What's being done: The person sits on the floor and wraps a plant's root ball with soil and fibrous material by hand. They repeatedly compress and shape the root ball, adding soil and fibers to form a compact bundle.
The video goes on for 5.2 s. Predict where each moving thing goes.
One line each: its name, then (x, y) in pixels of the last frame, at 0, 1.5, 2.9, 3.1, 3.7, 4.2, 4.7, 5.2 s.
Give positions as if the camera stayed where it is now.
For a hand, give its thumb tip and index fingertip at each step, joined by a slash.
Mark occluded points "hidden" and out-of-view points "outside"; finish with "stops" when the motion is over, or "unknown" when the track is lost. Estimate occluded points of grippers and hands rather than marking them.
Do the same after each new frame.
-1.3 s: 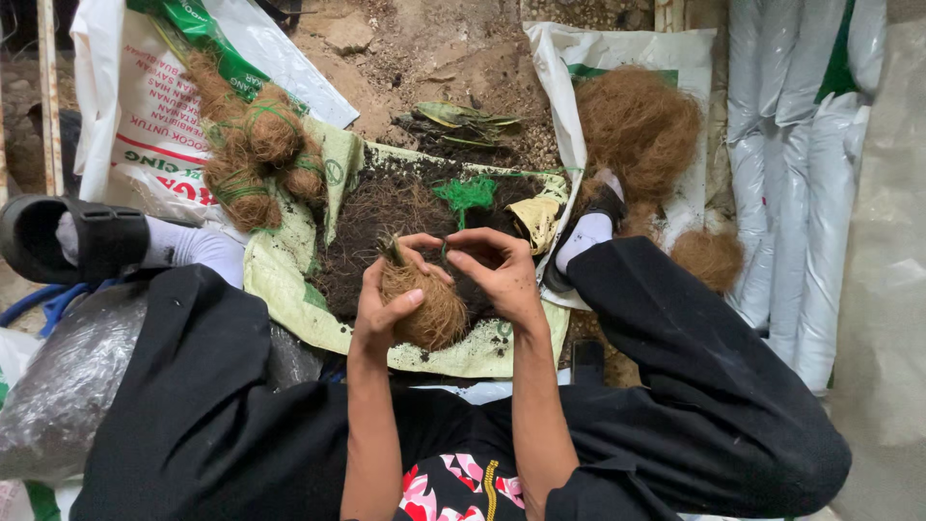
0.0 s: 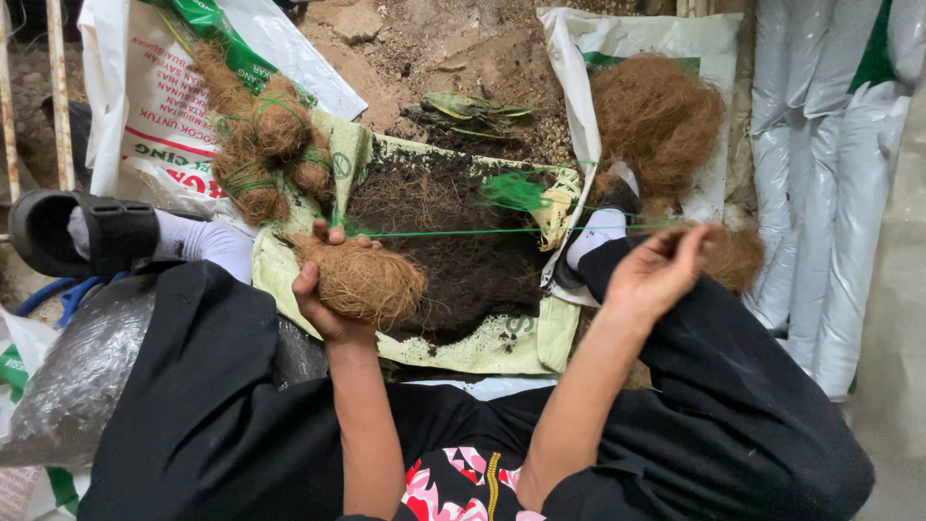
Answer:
coconut fiber root ball: (365, 284) (381, 256) (399, 346) (411, 291) (410, 239) (419, 255) (367, 245) (264, 238)
tangle of green twine: (512, 191) (512, 177) (512, 177) (512, 177) (503, 203) (517, 226) (470, 317) (517, 290)
left hand: (310, 269)/(319, 224) (315, 247)/(335, 229) (356, 353)/(351, 331) (333, 296)/(348, 266) (342, 224)/(328, 217) (409, 226)/(398, 212) (260, 253)/(300, 219) (171, 277)/(205, 218)
right hand: (705, 230)/(717, 218) (405, 319)/(403, 309) (429, 411)/(423, 411) (435, 354)/(429, 354) (423, 297)/(423, 286) (454, 232)/(453, 236) (448, 283)/(444, 279) (502, 257)/(498, 261)

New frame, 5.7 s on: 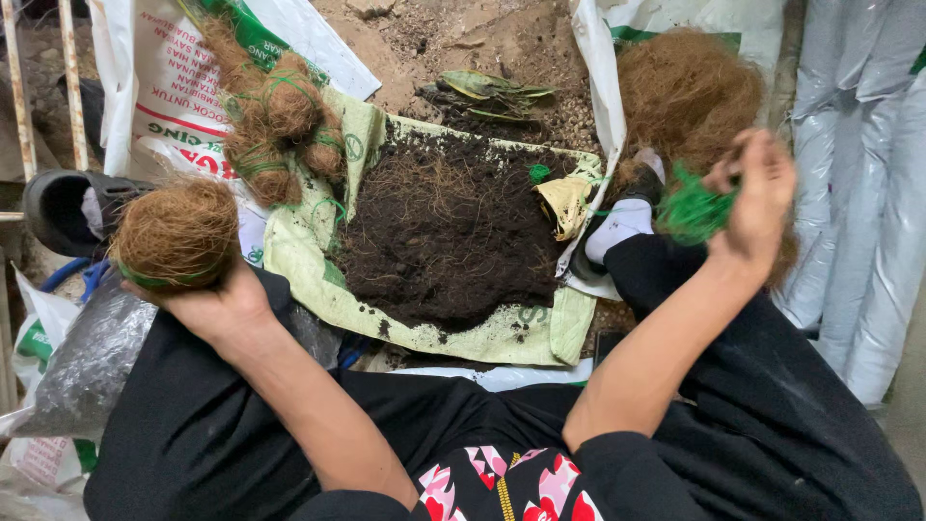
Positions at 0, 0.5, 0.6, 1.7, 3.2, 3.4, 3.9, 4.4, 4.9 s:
coconut fiber root ball: (176, 236) (294, 211) (305, 212) (415, 268) (265, 137) (197, 112) (181, 111) (182, 120) (181, 96)
tangle of green twine: (694, 208) (664, 142) stops
bunch of small snake plant cuttings: (486, 95) (486, 95) (486, 95) (486, 95) (486, 95) (486, 95) (486, 95) (486, 95) (480, 127)
left hand: (119, 280)/(134, 220) (207, 245)/(242, 189) (215, 240)/(253, 185) (354, 218)/(380, 218) (264, 168)/(245, 153) (214, 129)/(181, 126) (214, 135)/(163, 126) (192, 155)/(148, 144) (341, 100)/(324, 80)
right hand: (759, 141)/(737, 152) (437, 241)/(428, 197) (396, 261)/(387, 215) (493, 149)/(489, 159) (297, 185)/(300, 128) (231, 168)/(232, 96) (314, 135)/(305, 115) (480, 111)/(492, 79) (486, 143)/(475, 116)

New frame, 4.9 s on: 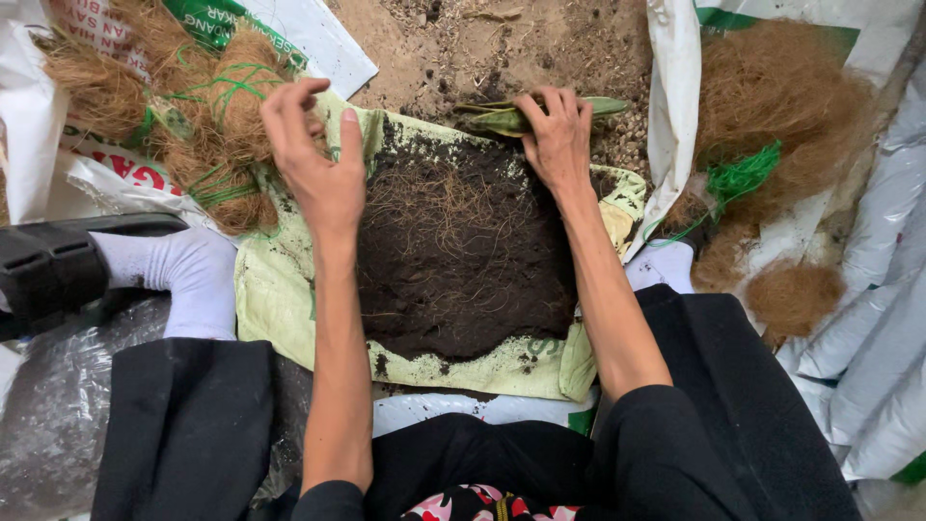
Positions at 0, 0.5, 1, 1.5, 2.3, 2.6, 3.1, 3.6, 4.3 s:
long-leaved snake plant: hidden hidden (539, 127) (616, 152) (531, 57) (502, 63) (359, 94) (280, 127) (343, 125)
bunch of small snake plant cuttings: (521, 119) (516, 122) (514, 123) (541, 162) (651, 320) (651, 320) (577, 196) (549, 172) (556, 163)
left hand: (347, 114)/(322, 85) (466, 151)/(461, 126) (503, 176)/(495, 134) (580, 167)/(567, 99) (522, 137)/(537, 124) (469, 132)/(484, 110) (408, 154)/(406, 98) (350, 177)/(361, 133) (366, 189)/(400, 212)
right hand: (524, 134)/(517, 100) (547, 122)/(558, 93) (575, 136)/(580, 123) (648, 155)/(650, 128) (514, 169)/(512, 130) (572, 121)/(555, 120) (497, 175)/(491, 140) (527, 118)/(540, 78) (580, 179)/(592, 154)

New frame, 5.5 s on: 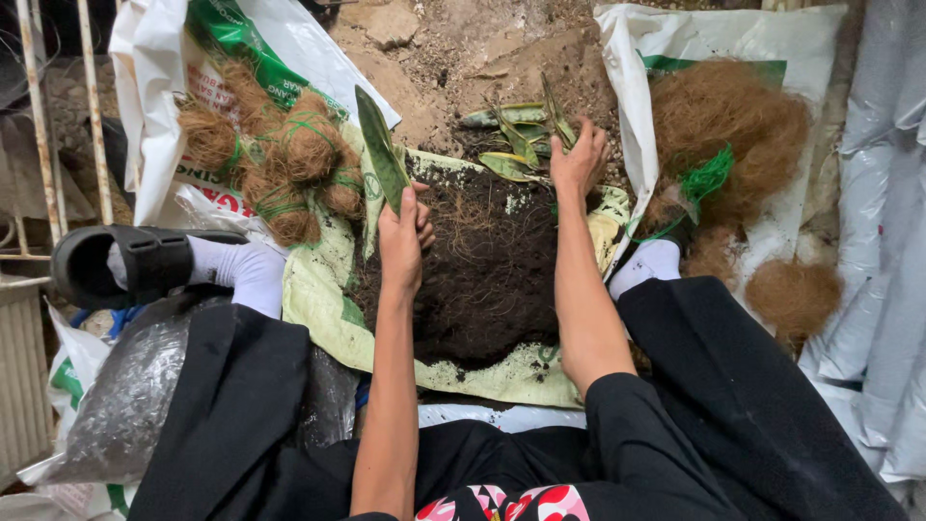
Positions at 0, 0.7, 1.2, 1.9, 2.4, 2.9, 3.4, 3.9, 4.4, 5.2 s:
long-leaved snake plant: (383, 156) (378, 158) (375, 158) (372, 162) (380, 172) (396, 184) (441, 204) (399, 197) (408, 188) (397, 203)
bunch of small snake plant cuttings: (524, 148) (514, 149) (511, 147) (499, 135) stops
left hand: (407, 189)/(424, 194) (405, 193)/(420, 198) (399, 192)/(416, 196) (399, 195)/(415, 198) (396, 201)/(416, 178) (429, 225)/(438, 205) (415, 227)/(467, 227) (436, 236)/(441, 217) (399, 233)/(430, 210) (437, 239)/(442, 223)
right hand: (553, 143)/(575, 124) (549, 150)/(550, 129) (511, 186)/(522, 162) (515, 140)/(516, 119) (418, 298)/(421, 248) (476, 279)/(479, 248) (455, 298)/(448, 254) (454, 297)/(479, 254) (505, 244)/(513, 231) (455, 284)/(475, 253)

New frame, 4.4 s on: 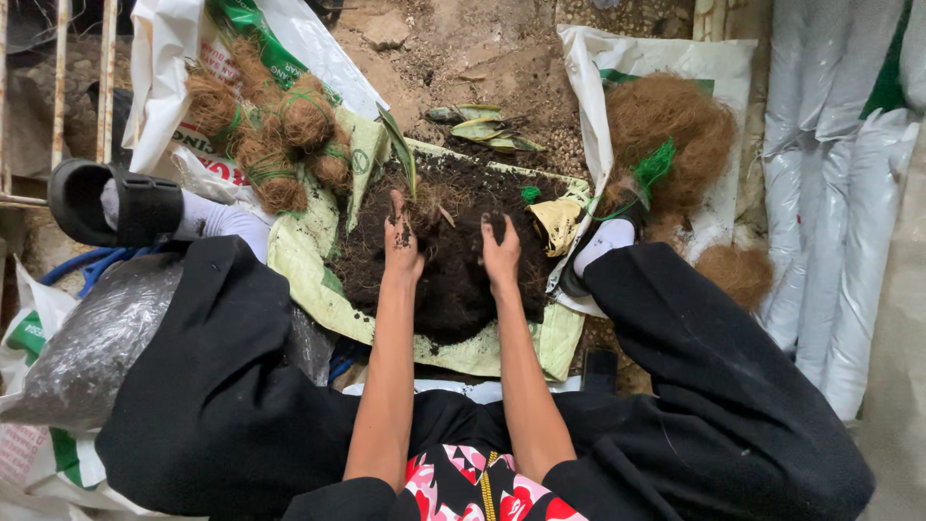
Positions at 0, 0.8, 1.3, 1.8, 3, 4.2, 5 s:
long-leaved snake plant: (402, 156) (393, 165) (382, 163) (381, 164) (384, 164) (379, 172) (378, 177)
left hand: (393, 193)/(420, 183) (427, 198)/(431, 189) (427, 196)/(426, 192) (389, 190)/(427, 184) (410, 199)/(414, 190) (421, 204)/(423, 195) (422, 208)/(431, 201)
right hand: (485, 222)/(492, 213) (438, 259)/(457, 232) (464, 241)/(475, 239) (458, 207)/(456, 196) (472, 216)/(481, 201) (476, 221)/(484, 216) (420, 290)/(430, 261)

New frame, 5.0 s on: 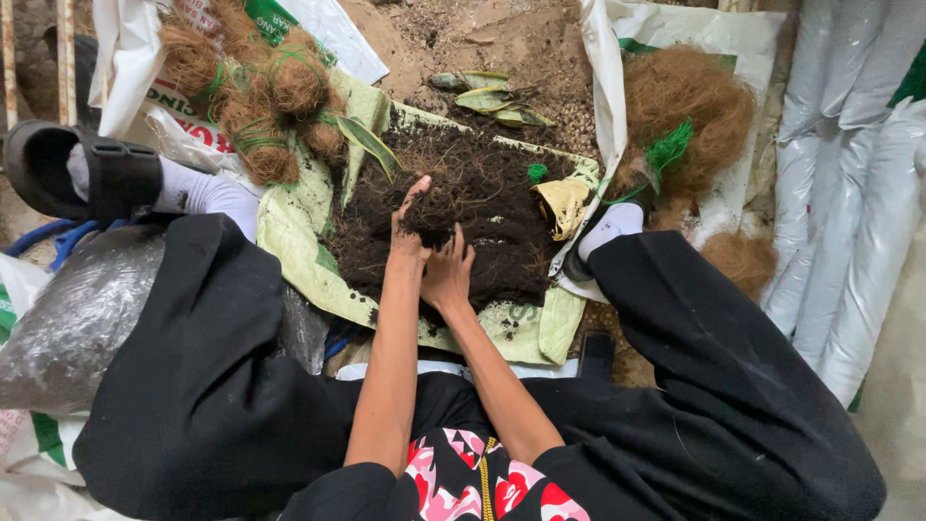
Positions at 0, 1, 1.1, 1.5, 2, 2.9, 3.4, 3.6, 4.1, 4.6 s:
long-leaved snake plant: (375, 151) (467, 170) (473, 176) (508, 203) (510, 196) (417, 167) (383, 161) (326, 158) (335, 144) (377, 136)
left hand: (421, 186)/(430, 179) (428, 189)/(461, 193) (442, 186)/(468, 209) (464, 198)/(472, 202) (463, 189)/(449, 170) (470, 186)/(465, 184) (433, 184)/(431, 191) (385, 171)/(383, 175) (395, 171)/(388, 159) (430, 189)/(417, 171)
right hand: (415, 271)/(426, 242) (514, 190)/(483, 164) (510, 189)/(475, 168) (510, 194)/(460, 171) (494, 201)/(460, 204) (494, 206)/(496, 159) (472, 177)/(459, 159) (447, 189)/(476, 168) (412, 255)/(412, 229) (480, 191)/(505, 190)

